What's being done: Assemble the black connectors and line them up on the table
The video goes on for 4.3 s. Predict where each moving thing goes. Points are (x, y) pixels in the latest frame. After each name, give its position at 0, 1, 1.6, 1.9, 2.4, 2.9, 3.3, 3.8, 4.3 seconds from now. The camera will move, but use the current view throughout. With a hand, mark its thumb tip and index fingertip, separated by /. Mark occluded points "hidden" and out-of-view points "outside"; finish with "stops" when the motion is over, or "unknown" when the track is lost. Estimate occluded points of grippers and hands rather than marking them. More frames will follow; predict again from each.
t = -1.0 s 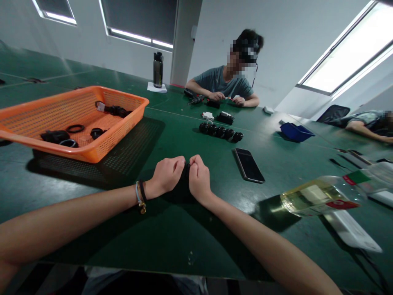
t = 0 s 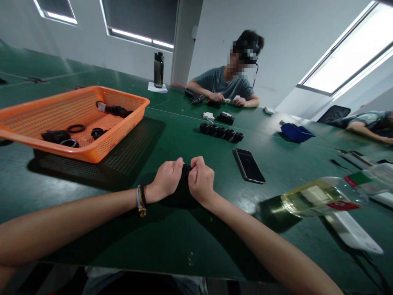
left hand: (181, 159)/(180, 175) (184, 157)/(182, 169) (183, 156)/(184, 170) (180, 163)/(182, 169) (183, 159)/(183, 170) (187, 164)/(183, 170) (187, 163)/(185, 167) (183, 155)/(184, 169) (178, 158)/(183, 170)
right hand: (194, 167)/(190, 170) (192, 159)/(187, 165) (192, 164)/(187, 166) (194, 165)/(188, 167) (196, 164)/(191, 167) (193, 165)/(188, 170) (193, 161)/(188, 167) (193, 163)/(190, 164) (193, 165)/(188, 166)

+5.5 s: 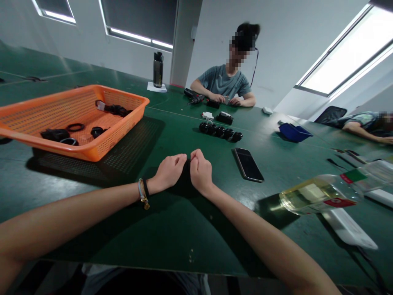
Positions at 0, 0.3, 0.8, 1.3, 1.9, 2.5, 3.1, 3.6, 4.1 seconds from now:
assembled black connector: (188, 166) (186, 167) (185, 168) (188, 166) (188, 163) (183, 155) (208, 146) (219, 140) (223, 139)
left hand: (184, 154)/(184, 168) (183, 161)/(184, 169) (180, 160)/(181, 167) (184, 157)/(182, 165) (184, 152)/(183, 164) (184, 155)/(184, 148) (185, 155)/(186, 153) (191, 170)/(192, 163) (191, 173)/(190, 169)
right hand: (195, 158)/(191, 163) (192, 164)/(189, 167) (194, 163)/(189, 167) (195, 160)/(192, 167) (195, 154)/(191, 157) (183, 160)/(183, 147) (205, 150)/(207, 140) (210, 150)/(211, 140) (205, 151)/(205, 141)

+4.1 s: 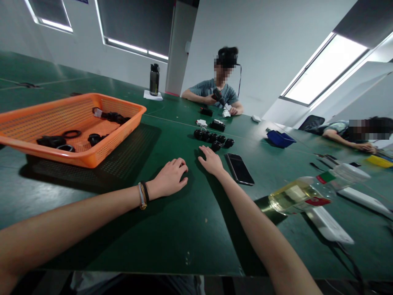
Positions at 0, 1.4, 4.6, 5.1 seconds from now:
black threaded connector body: (94, 139) (94, 139) hidden (116, 125)
right hand: (200, 156)/(200, 147) (206, 153)/(203, 150) (205, 154)/(206, 159) (203, 154)/(207, 158)

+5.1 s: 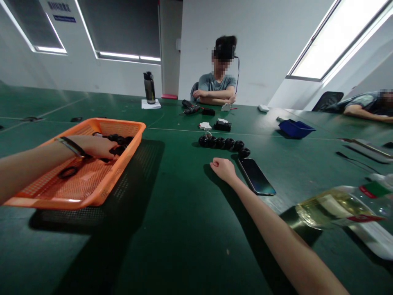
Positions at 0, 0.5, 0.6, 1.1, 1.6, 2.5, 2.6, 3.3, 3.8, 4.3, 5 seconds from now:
black threaded connector body: (117, 150) (165, 172) (182, 198) (193, 207) (193, 207) (193, 207) (193, 207) (193, 207) (193, 207) (193, 197) (187, 164)
black connector cap nut: hidden hidden hidden hidden hidden hidden hidden (147, 143) (178, 195) (179, 181) (181, 165)
left hand: (121, 155)/(116, 149) (167, 180)/(169, 167) (182, 206)/(186, 193) (177, 169)/(176, 154) (113, 135)/(100, 140) (116, 148)/(121, 143) (120, 154)/(126, 151) (156, 146)/(154, 148) (176, 216)/(183, 206) (196, 211)/(197, 190) (188, 168)/(184, 157)
right hand: (213, 164)/(217, 169) (213, 165)/(216, 170) (213, 165)/(216, 170) (211, 168)/(214, 174) (207, 176)/(211, 182) (206, 179)/(212, 185) (206, 179)/(211, 185) (206, 179)/(211, 184) (206, 179)/(211, 184) (205, 178)/(210, 185) (202, 177)/(204, 175)

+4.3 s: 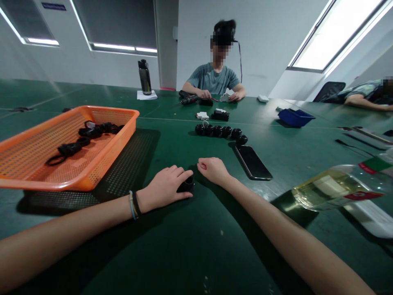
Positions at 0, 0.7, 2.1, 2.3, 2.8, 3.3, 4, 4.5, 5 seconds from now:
black threaded connector body: (187, 183) (182, 152) (179, 157) stops
black connector cap nut: (173, 167) (175, 152) (168, 158) stops
black connector cap nut: hidden (202, 162) (190, 161) stops
left hand: (190, 196)/(191, 175) (183, 155)/(179, 144) (176, 164)/(177, 152) stops
right hand: (200, 165)/(205, 171) (197, 163)/(199, 162) (182, 165)/(180, 153) stops

